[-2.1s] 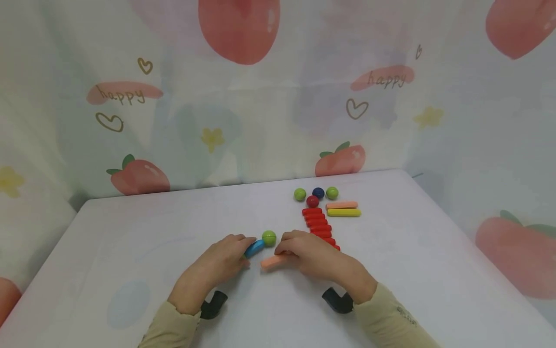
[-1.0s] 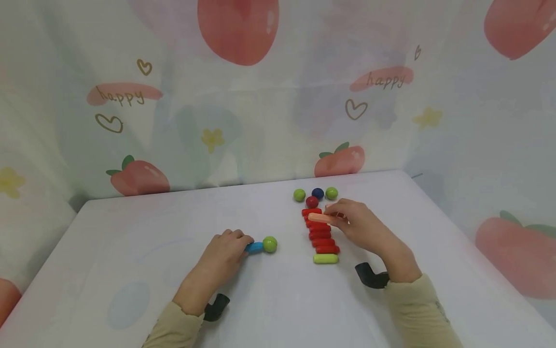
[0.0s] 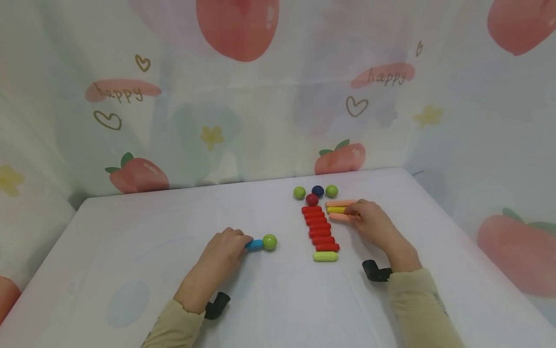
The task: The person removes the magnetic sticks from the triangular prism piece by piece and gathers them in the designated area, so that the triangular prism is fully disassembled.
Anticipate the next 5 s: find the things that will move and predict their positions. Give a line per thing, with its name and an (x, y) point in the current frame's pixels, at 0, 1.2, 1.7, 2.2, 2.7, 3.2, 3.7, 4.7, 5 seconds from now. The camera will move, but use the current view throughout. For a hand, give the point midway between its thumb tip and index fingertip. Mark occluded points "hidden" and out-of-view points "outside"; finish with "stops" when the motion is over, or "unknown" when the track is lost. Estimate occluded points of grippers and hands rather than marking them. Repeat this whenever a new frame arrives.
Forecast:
green magnetic ball: (269, 242) (269, 242) (270, 242) (270, 243) (271, 248) (275, 252) (279, 251) (304, 224) (308, 220)
blue magnetic stick: (254, 245) (254, 245) (254, 245) (255, 246) (258, 249) (262, 252) stops
left hand: (257, 247) (257, 247) (257, 247) (259, 246) (266, 251) (270, 254) (268, 254) (258, 250) (259, 250)
right hand: (354, 217) (361, 217) (362, 214) (314, 224) (283, 251) (280, 256) (284, 256) (310, 228) (314, 224)

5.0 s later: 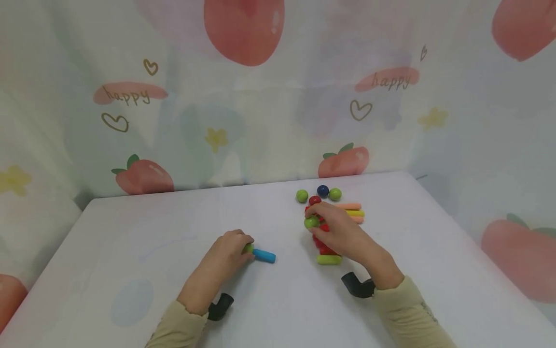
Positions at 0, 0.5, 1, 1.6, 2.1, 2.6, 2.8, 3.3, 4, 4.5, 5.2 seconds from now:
green magnetic ball: (312, 222) (313, 202) (310, 185) (309, 183) (308, 188) stops
blue magnetic stick: (264, 255) (265, 254) (265, 253) (264, 252) (265, 251) (265, 252) (265, 252) (266, 253) (265, 255) (266, 258) (279, 254)
right hand: (318, 226) (319, 205) (316, 188) (315, 185) (315, 190) (313, 185) (311, 189) (290, 225) (274, 257) (275, 260) (287, 257)

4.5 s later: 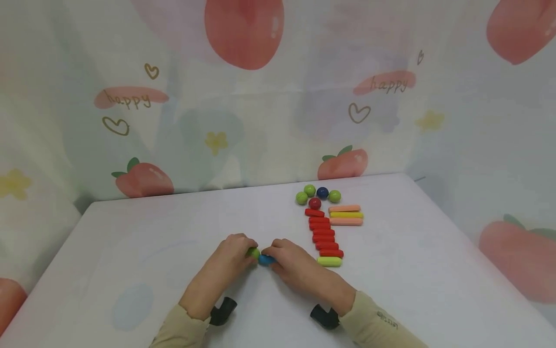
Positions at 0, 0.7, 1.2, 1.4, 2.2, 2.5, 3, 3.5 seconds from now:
blue magnetic stick: (267, 260) (280, 256) (305, 257) (318, 257) (333, 267) (334, 268) (334, 269) hidden
green magnetic ball: (254, 254) (251, 253) (253, 246) (259, 238) (278, 215) (286, 209) (293, 205) hidden
left hand: (266, 257) (262, 254) (264, 247) (270, 239) (291, 215) (300, 210) (305, 203) unknown
right hand: (276, 261) (287, 259) (311, 261) (322, 262) (336, 270) stops

